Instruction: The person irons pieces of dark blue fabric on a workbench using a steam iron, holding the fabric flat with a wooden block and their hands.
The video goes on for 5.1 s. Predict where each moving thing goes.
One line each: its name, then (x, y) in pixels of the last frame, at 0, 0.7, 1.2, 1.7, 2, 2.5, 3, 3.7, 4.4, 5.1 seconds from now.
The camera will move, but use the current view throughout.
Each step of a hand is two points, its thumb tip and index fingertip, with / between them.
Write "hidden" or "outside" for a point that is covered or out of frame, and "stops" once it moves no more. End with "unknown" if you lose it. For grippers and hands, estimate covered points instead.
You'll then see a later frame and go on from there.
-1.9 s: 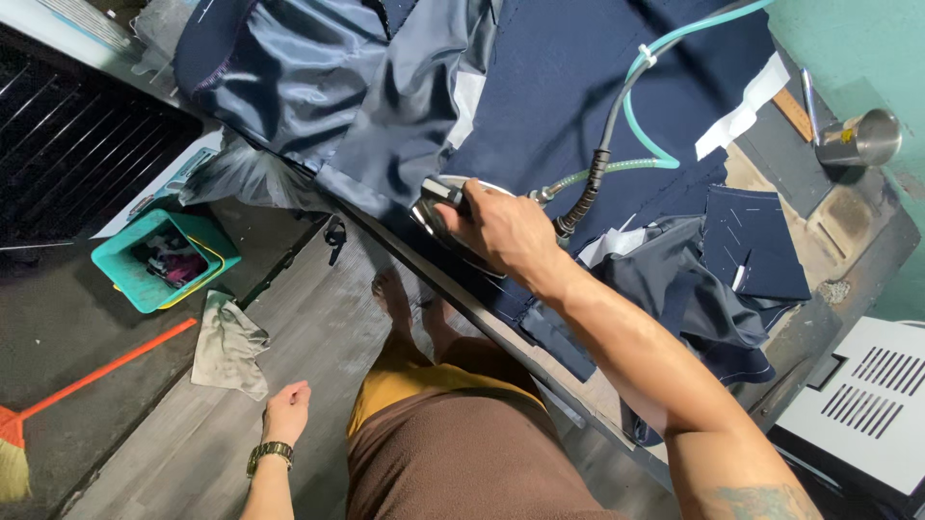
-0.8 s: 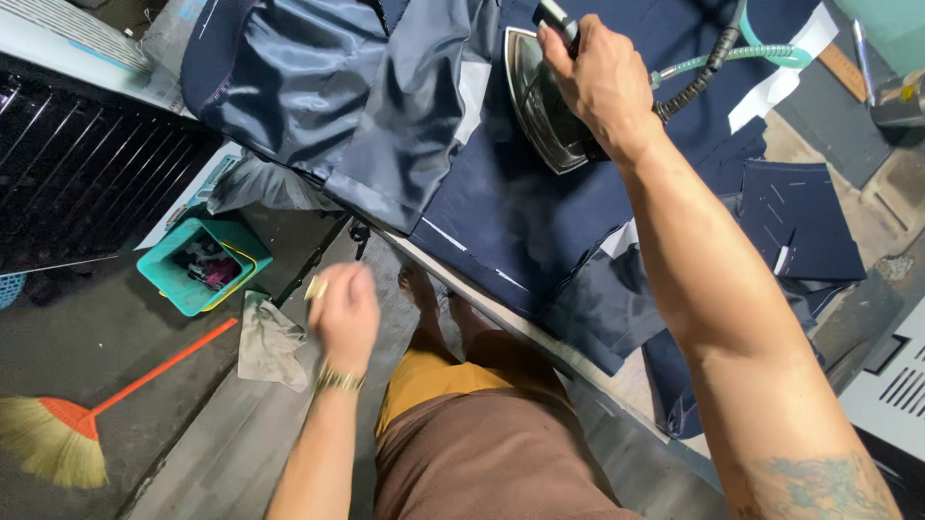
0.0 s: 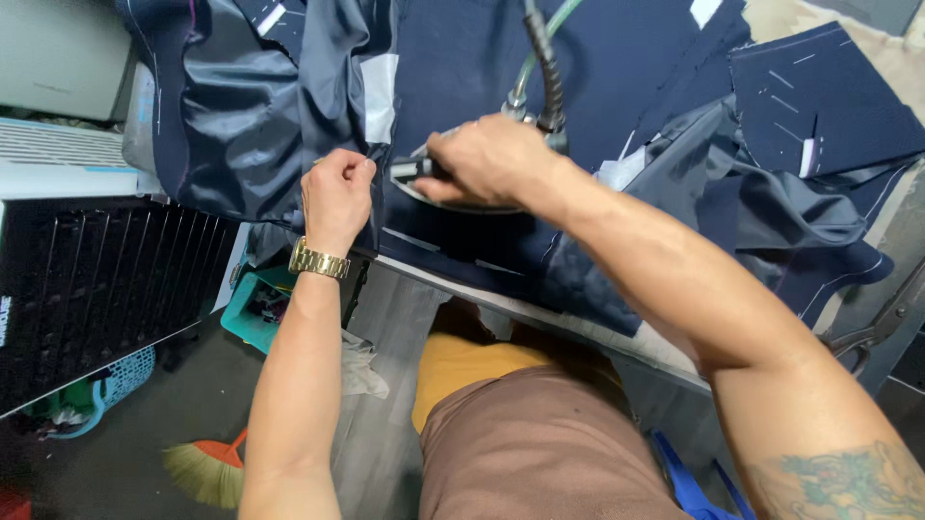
steam iron with teal hose: (474, 176) (447, 169) (458, 63) (457, 116) (456, 150) (444, 209) (445, 227) (434, 225) (430, 197) (473, 31)
navy jacket with satin lining: (462, 101) (459, 83) (432, 117) (411, 114) (417, 79) (439, 103) (447, 110) (444, 109) (457, 96) (455, 120)
left hand: (368, 163)/(365, 166) (371, 167)/(369, 175) (378, 170)/(372, 184) (372, 170)/(367, 181) (369, 163)/(365, 175) (366, 161)/(366, 171) (366, 162)/(365, 170) (366, 162)/(366, 173) (364, 161)/(364, 169) (366, 166)/(364, 178)
right hand: (420, 190)/(450, 163) (391, 172)/(427, 163) (406, 11)/(457, 16) unknown

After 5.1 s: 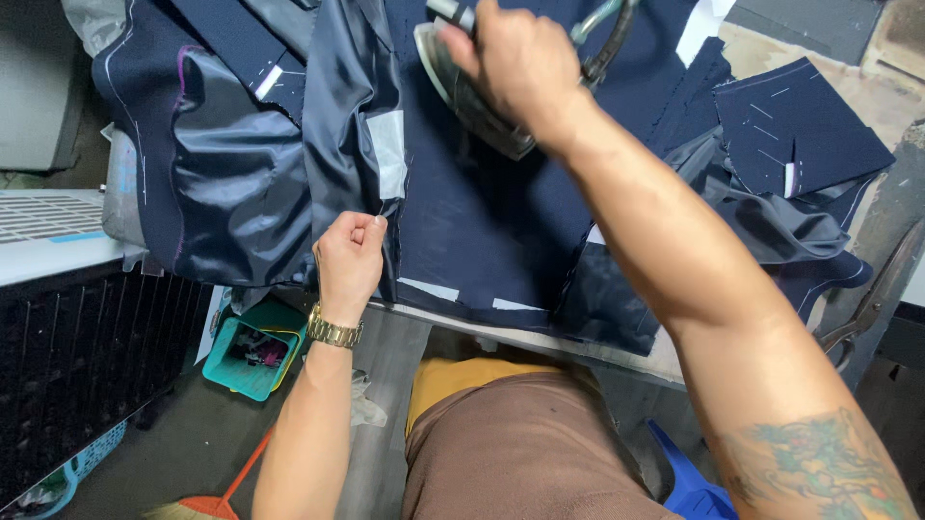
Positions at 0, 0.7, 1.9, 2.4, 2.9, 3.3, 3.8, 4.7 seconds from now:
steam iron with teal hose: (484, 87) (478, 250) (526, 185) (528, 173) (553, 225) (523, 264) (529, 276) (592, 162)
navy jacket with satin lining: (462, 166) (460, 151) (528, 109) (528, 109) (513, 121) (509, 138) (519, 129) (540, 148)
left hand: (379, 221)/(376, 232) (380, 218)/(380, 226) (503, 210)/(484, 175) (556, 171)/(500, 130) (575, 233)/(605, 177) (534, 299)/(586, 284) (550, 320)/(604, 313) (615, 158)/(655, 117)
right hand: (440, 33)/(490, 26) (440, 289)/(466, 264) (587, 218)/(600, 203) (615, 260)/(641, 256) (647, 252)/(652, 249) (661, 261)/(658, 257) (654, 261)/(649, 254) (653, 263)/(647, 255)

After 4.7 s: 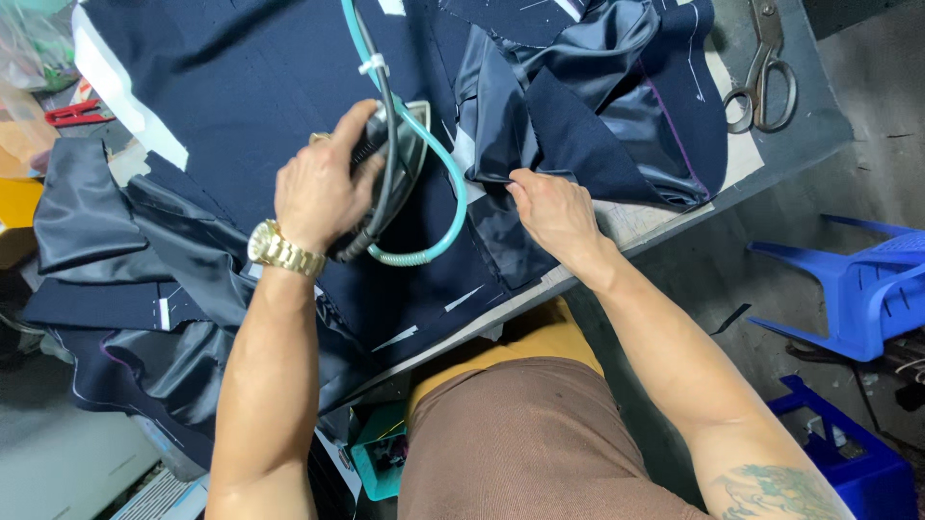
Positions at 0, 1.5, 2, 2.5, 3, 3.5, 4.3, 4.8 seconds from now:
steam iron with teal hose: (379, 173) (319, 284) (319, 284) (342, 267) (375, 283) (398, 308) (371, 274) (348, 238)
navy jacket with satin lining: (369, 181) (310, 184) (310, 184) (310, 184) (310, 184) (327, 189) (325, 173) (312, 195)

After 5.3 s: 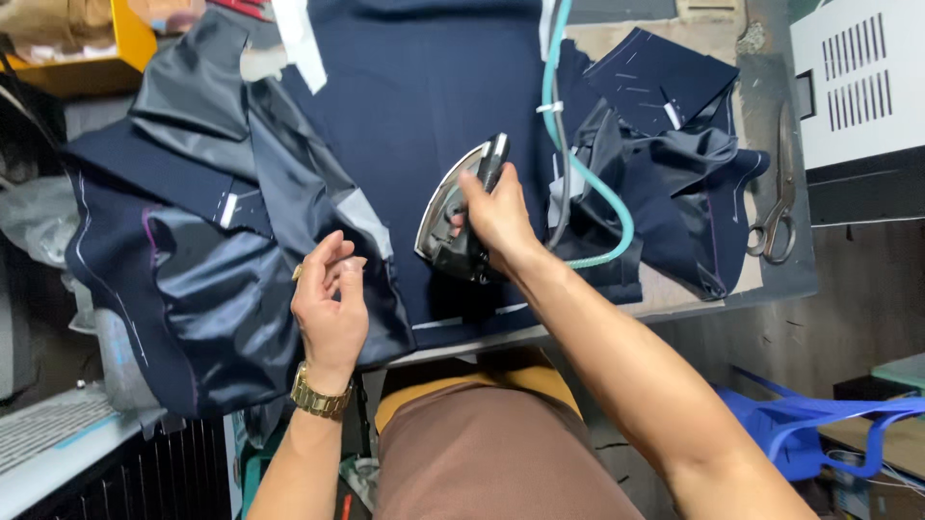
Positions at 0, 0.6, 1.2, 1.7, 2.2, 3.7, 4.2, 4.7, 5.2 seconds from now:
steam iron with teal hose: (462, 214) (474, 269) (477, 305) (484, 298) (484, 298) (482, 303) (482, 292) (504, 284) (496, 284)
navy jacket with satin lining: (441, 159) (441, 159) (441, 159) (441, 159) (441, 159) (441, 159) (441, 159) (442, 176) (436, 179)
left hand: (350, 263)/(339, 236) (306, 357)/(300, 339) (344, 406)/(340, 390) (315, 414)/(313, 397) (65, 287)/(71, 289) (10, 219)/outside (347, 16)/(355, 5) outside outside
right hand: (461, 174)/(486, 172) (445, 280)/(477, 265) (458, 349)/(475, 316) (474, 492)/(493, 475) unknown

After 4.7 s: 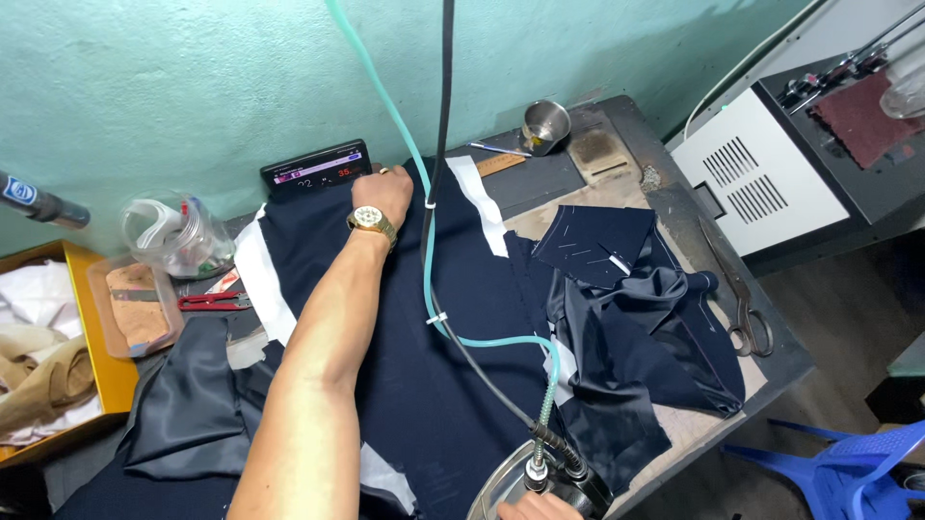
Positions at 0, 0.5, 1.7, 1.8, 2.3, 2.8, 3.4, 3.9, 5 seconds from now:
steam iron with teal hose: (538, 488) (530, 492) (519, 499) (523, 505) (496, 444) (485, 452) (488, 466) (490, 448) (473, 419)
dark brown wooden block: hidden (327, 202) (335, 280) (336, 289) (371, 503) outside outside outside outside
navy jacket with satin lining: (434, 368) (429, 396) stops
left hand: (390, 188)/(391, 180) (391, 214)/(397, 212) unknown
right hand: (508, 507)/outside (496, 506)/outside outside outside (480, 419)/(499, 421) (467, 441)/(491, 436) (471, 464)/(493, 452) (470, 429)/(492, 429) (453, 399)/(470, 385)

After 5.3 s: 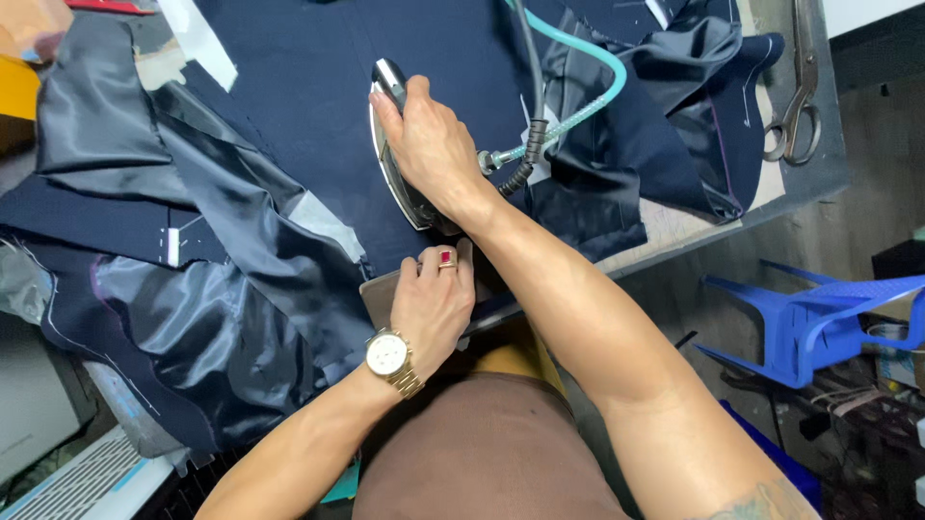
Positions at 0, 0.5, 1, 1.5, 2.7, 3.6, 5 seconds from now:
steam iron with teal hose: (416, 152) (397, 111) (396, 122) (396, 116) (397, 118) (398, 122) (362, 134)
dark brown wooden block: (419, 292) (426, 255) (452, 258) (451, 258) (451, 257) (452, 258) (460, 261)
left hand: (450, 282)/(456, 255) (469, 282)/(486, 257) (471, 284)/(488, 262) (468, 293)/(472, 264) (453, 303)/(467, 264) (458, 299)/(466, 266) (468, 293)/(472, 265)
right hand: (375, 97)/(407, 117) (353, 48)/(386, 74) (353, 52)/(388, 80) (360, 56)/(397, 63) (356, 52)/(394, 67) (357, 55)/(392, 71) (305, 128)/(329, 95)

